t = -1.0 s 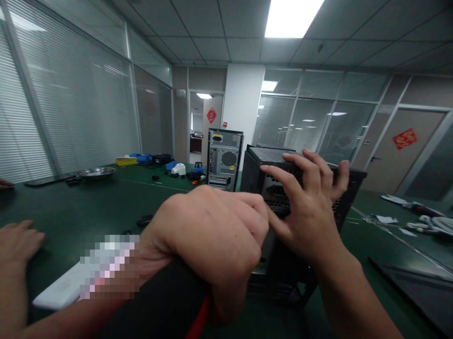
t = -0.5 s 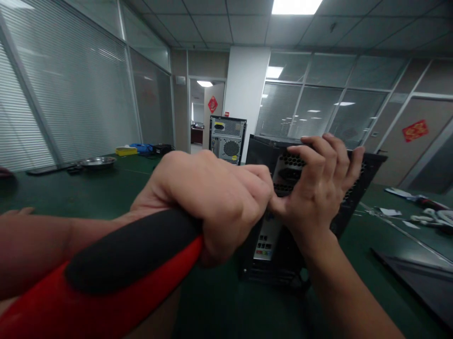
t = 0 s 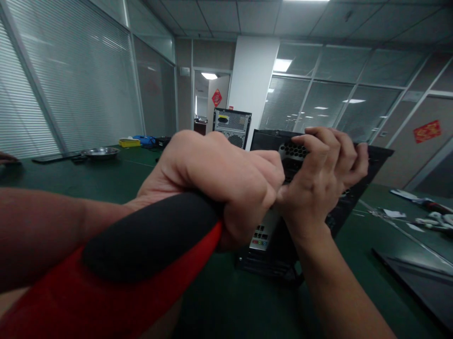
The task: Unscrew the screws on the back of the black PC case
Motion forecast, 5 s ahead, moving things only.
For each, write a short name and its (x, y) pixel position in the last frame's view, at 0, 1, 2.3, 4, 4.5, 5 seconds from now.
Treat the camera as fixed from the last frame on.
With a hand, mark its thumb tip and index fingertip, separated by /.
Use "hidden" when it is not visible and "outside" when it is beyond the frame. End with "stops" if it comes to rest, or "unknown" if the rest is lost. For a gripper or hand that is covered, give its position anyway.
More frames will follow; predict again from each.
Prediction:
black PC case: (297, 209) (311, 201) (287, 178) (289, 198) stops
right hand: (283, 164)/(300, 141) (299, 148)/(294, 144) unknown

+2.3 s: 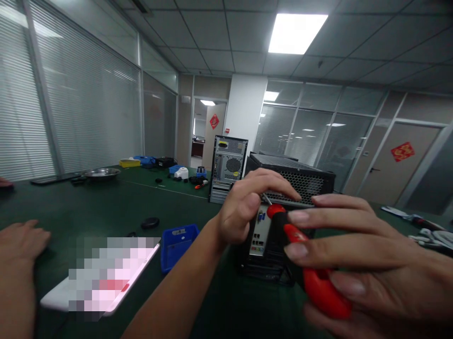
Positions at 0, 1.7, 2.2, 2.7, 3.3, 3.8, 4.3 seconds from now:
red and black screwdriver: hidden hidden (348, 246) (321, 249) (314, 250) (324, 259) hidden
left hand: (268, 204)/(298, 205) (272, 195)/(284, 173) (270, 196)/(284, 177) (269, 195)/(282, 176) (271, 193)/(278, 167) stops

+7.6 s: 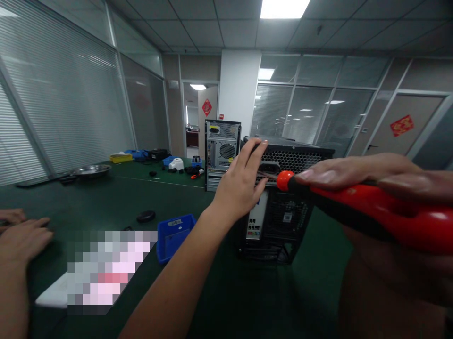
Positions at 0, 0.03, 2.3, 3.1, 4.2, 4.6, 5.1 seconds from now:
red and black screwdriver: hidden hidden (334, 245) (365, 242) (368, 249) (366, 246) (364, 243)
left hand: (263, 176)/(269, 143) (263, 176)/(269, 143) (261, 188)/(256, 140) stops

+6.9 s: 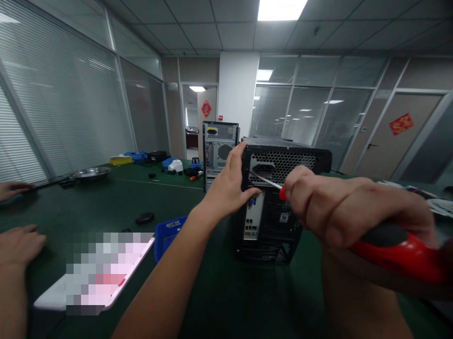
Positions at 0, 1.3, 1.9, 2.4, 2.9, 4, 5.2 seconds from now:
red and black screwdriver: (368, 240) (360, 230) (332, 257) (288, 275) (309, 258) hidden (338, 240)
black PC case: (276, 205) (275, 205) (274, 205) (272, 188) (268, 205) (271, 205) (273, 204)

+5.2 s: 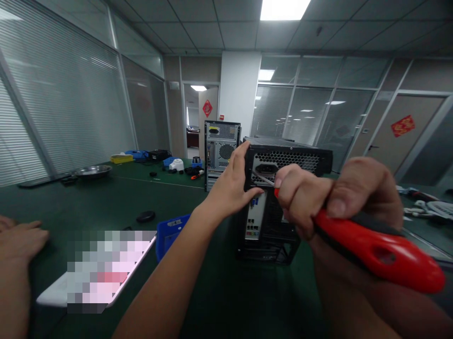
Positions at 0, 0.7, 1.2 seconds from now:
red and black screwdriver: (354, 240) (332, 242) (334, 233)
right hand: (351, 217)/(326, 217) (319, 218)/(300, 216) (358, 228)/(284, 213)

